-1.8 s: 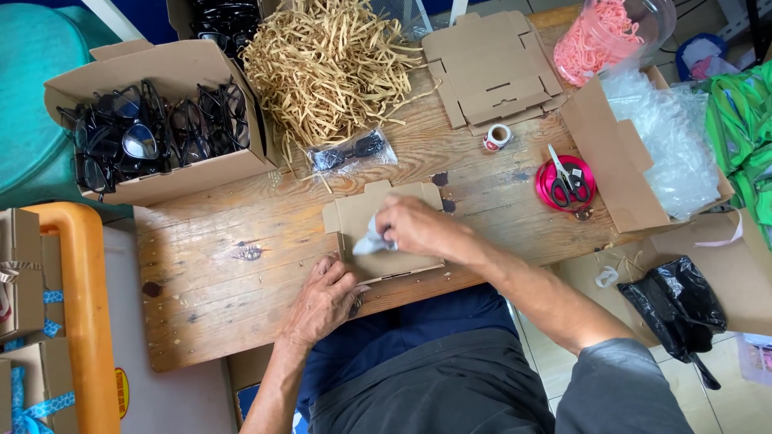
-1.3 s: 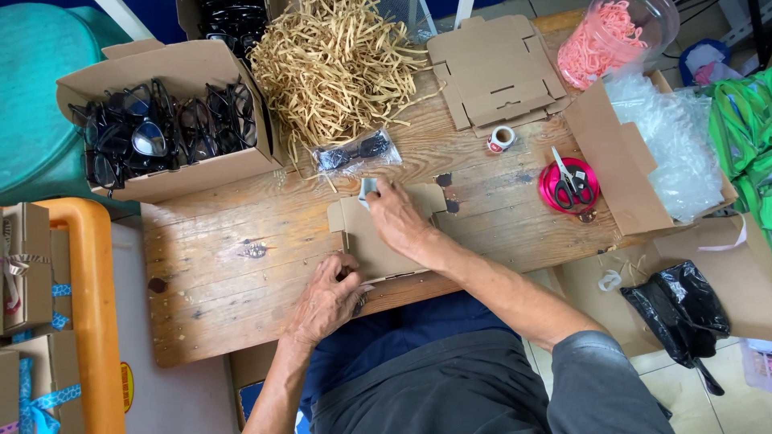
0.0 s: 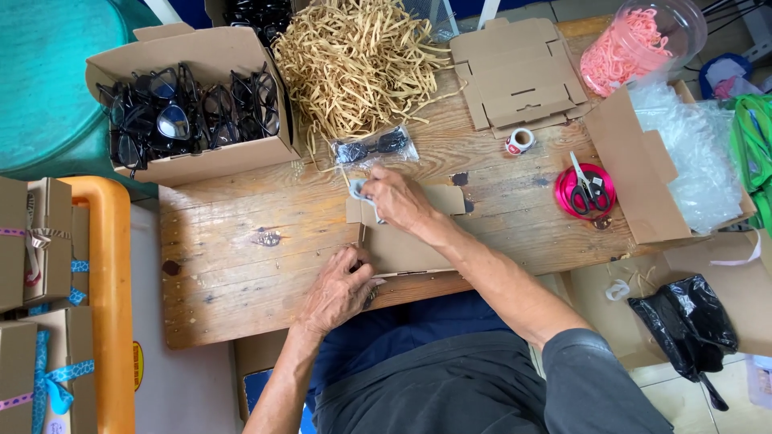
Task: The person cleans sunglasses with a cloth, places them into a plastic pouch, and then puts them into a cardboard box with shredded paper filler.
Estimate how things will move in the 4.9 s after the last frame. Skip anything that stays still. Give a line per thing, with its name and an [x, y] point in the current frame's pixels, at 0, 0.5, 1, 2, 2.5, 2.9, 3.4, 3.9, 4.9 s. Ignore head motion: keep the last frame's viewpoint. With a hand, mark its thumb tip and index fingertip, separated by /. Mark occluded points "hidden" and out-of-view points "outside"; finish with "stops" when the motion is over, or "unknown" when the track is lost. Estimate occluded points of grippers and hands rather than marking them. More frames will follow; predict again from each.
light blue-gray cleaning cloth: [363, 194] [378, 222] [410, 185] [426, 188] [363, 236] [374, 258] hidden hidden [406, 205]
small open cardboard mailer box: [404, 233] [405, 231] [404, 232] [402, 226] [399, 225] [395, 223] [394, 221] [383, 216] [389, 221]
left hand: [378, 279]/[364, 280] [382, 280]/[367, 279] [380, 281]/[364, 281] [379, 276]/[370, 274] [380, 273]/[354, 244] [381, 280]/[366, 253] [383, 278]/[370, 256] [394, 282]/[367, 254] [382, 268]/[361, 241]
right hand: [374, 198]/[365, 202] [387, 232]/[391, 240] [413, 191]/[411, 190] [439, 199]/[437, 201] [366, 240]/[360, 240] [393, 257]/[390, 268] [438, 228]/[446, 237] [422, 224]/[428, 234] [411, 222]/[415, 227]

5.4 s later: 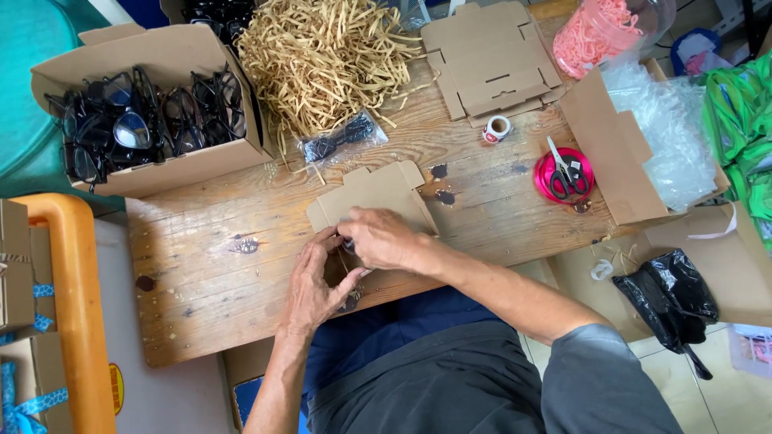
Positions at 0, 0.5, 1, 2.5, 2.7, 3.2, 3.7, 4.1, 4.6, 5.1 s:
light blue-gray cleaning cloth: [349, 244] [380, 175] [442, 129] stops
handful of shredded paper: hidden hidden hidden hidden hidden hidden outside [383, 26] [348, 50] outside
left hand: [366, 271]/[342, 242] [366, 271]/[342, 243] [360, 256]/[337, 225] [321, 187]/[299, 154] [313, 114]/[303, 89] [328, 65]/[312, 34] [339, 75]/[311, 37] [339, 72]/[294, 35] [355, 91]/[330, 36] [315, 84]/[320, 68]
right hand: [357, 243]/[354, 244] [390, 185]/[384, 178] [400, 180]/[411, 166] [374, 93]/[374, 90] [363, 63]/[361, 61] [345, 35]/outside [361, 9]/outside [413, 63]/[403, 14] [361, 54]/[348, 47] outside

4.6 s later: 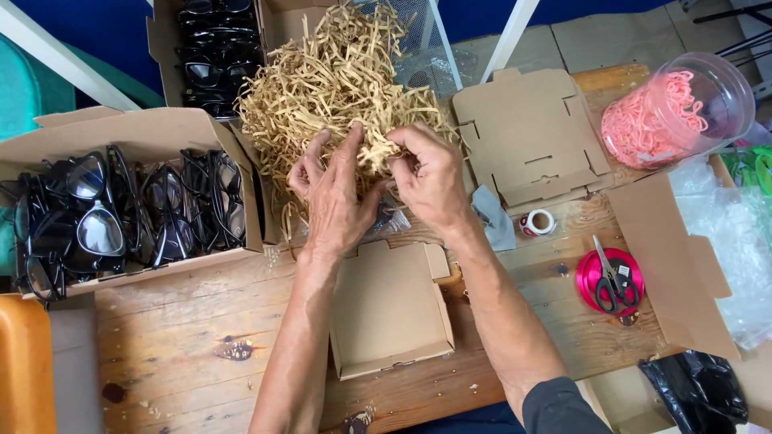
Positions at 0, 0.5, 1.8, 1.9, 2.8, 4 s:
handful of shredded paper: [381, 147] [453, 110] [548, 92] [555, 92] [538, 150] [428, 200]
left hand: [382, 181]/[359, 128] [335, 172]/[343, 156] [333, 166]/[337, 152] [348, 180]/[337, 129] [311, 156]/[318, 129] [335, 161]/[318, 106]
right hand: [396, 150]/[381, 146] [471, 109]/[478, 94] [573, 102]/[594, 94] [561, 107]/[579, 88] [625, 151]/[607, 131] [446, 202]/[436, 191]

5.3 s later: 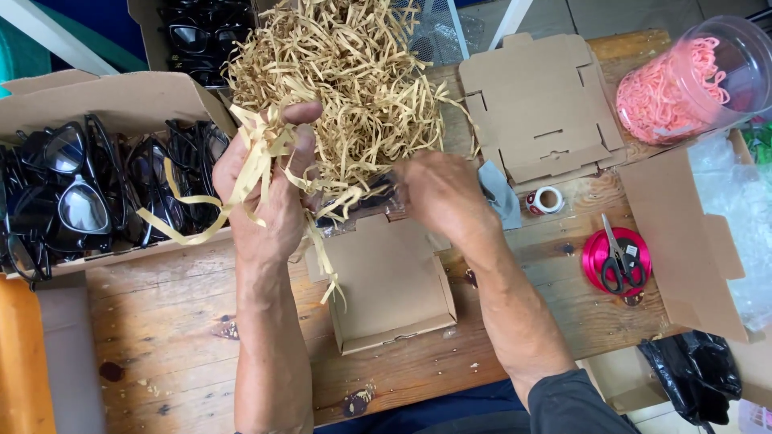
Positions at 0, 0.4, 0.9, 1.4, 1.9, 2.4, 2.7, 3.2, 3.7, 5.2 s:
handful of shredded paper: [262, 151] [230, 140] [238, 143] [283, 139] [364, 231] [358, 250] [406, 268] [396, 282] [372, 281] [399, 306]
left hand: [304, 123]/[314, 110] [285, 136]/[298, 110] [271, 120]/[292, 101] [316, 128]/[324, 117] [378, 260]/[374, 225] [350, 280]/[352, 280] [375, 285]/[386, 266] [404, 294]/[394, 234] [378, 276]/[367, 265] [375, 330]/[378, 326]
right hand: [417, 195]/[399, 195] [461, 143]/[460, 124] [316, 293]/[303, 166] [359, 211]/[342, 204] [400, 232]/[391, 228] [388, 255]/[381, 246] [439, 188]/[428, 140] [422, 281]/[400, 271] [408, 282]/[391, 275] [422, 329]/[428, 313]

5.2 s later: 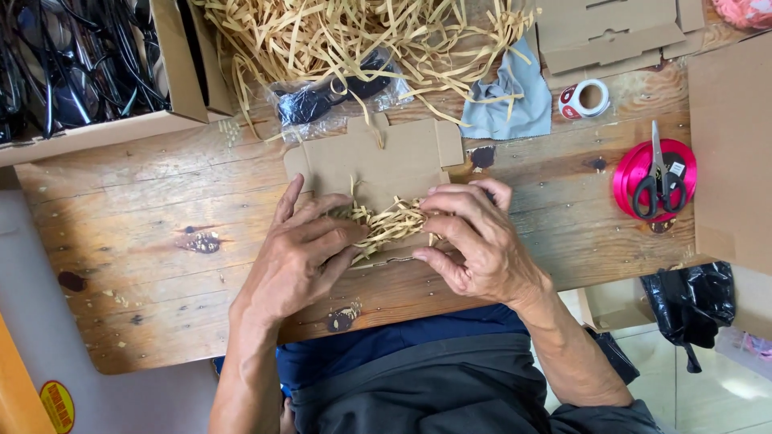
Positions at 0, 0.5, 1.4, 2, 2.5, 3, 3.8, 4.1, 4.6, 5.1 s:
small open cardboard mailer box: [375, 193] [377, 193] [382, 202] [378, 200] [380, 200] [375, 213] [384, 205] stops
handful of shredded paper: [390, 225] [372, 236] [386, 255] [385, 252] [390, 241] [385, 253] [373, 250] stops
left hand: [361, 250]/[364, 246] [350, 252]/[366, 237] [372, 255]/[364, 254] [368, 250]/[376, 247] [367, 266]/[366, 230] [343, 294]/[344, 244] [336, 310]/[319, 267] [323, 284]/[329, 285] [346, 288]/[353, 273] [350, 264]/[350, 263]
right hand: [415, 253]/[423, 235] [403, 231]/[388, 230] [400, 284]/[425, 268] [409, 262]/[422, 254] [433, 273]/[441, 230] [433, 274]/[441, 265] [396, 282]/[399, 256] [395, 283]/[398, 259] [395, 279]/[398, 257] [392, 283]/[403, 261]

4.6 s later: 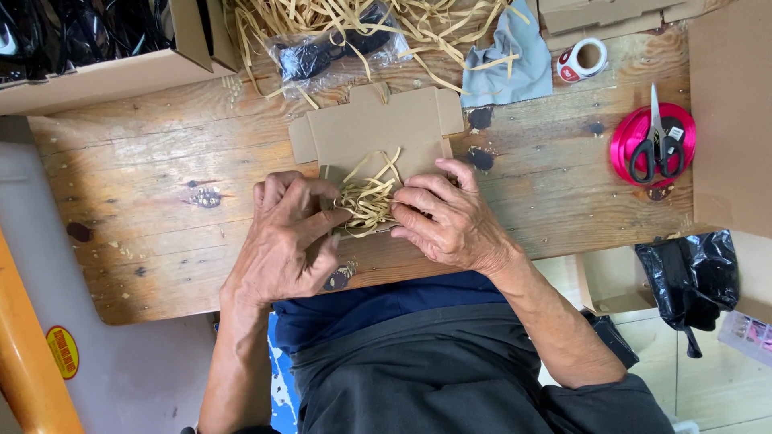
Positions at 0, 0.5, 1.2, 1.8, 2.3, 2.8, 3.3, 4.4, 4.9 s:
light blue-gray cleaning cloth: [509, 63] [509, 63] [509, 63] [509, 63] [509, 63] [509, 63] [509, 63] [509, 63] [468, 55]
small open cardboard mailer box: [380, 163] [379, 164] [378, 165] [378, 153] [379, 149] [377, 148] [383, 144] stops
handful of shredded paper: [369, 203] [370, 205] [377, 211] [384, 204] [395, 195] [399, 191] [414, 180] stops
sunglasses in clear plastic pouch: [338, 49] [338, 49] [338, 49] [338, 49] [338, 49] [338, 49] [326, 54] [355, 81] [364, 60]
left hand: [341, 235]/[348, 224] [346, 216]/[346, 216] [362, 234]/[369, 212] [374, 210]/[376, 203] [366, 205]/[376, 199] [365, 205]/[369, 202] [363, 187]/[379, 178] [365, 191]/[378, 187] [359, 187]/[379, 184]
right hand: [389, 231]/[394, 212] [386, 234]/[398, 216] [390, 231]/[400, 212] [390, 227]/[397, 199] [402, 228]/[420, 211] [422, 212]/[427, 199] [369, 58]/[364, 47] [400, 71]/[412, 43] [477, 1]/outside

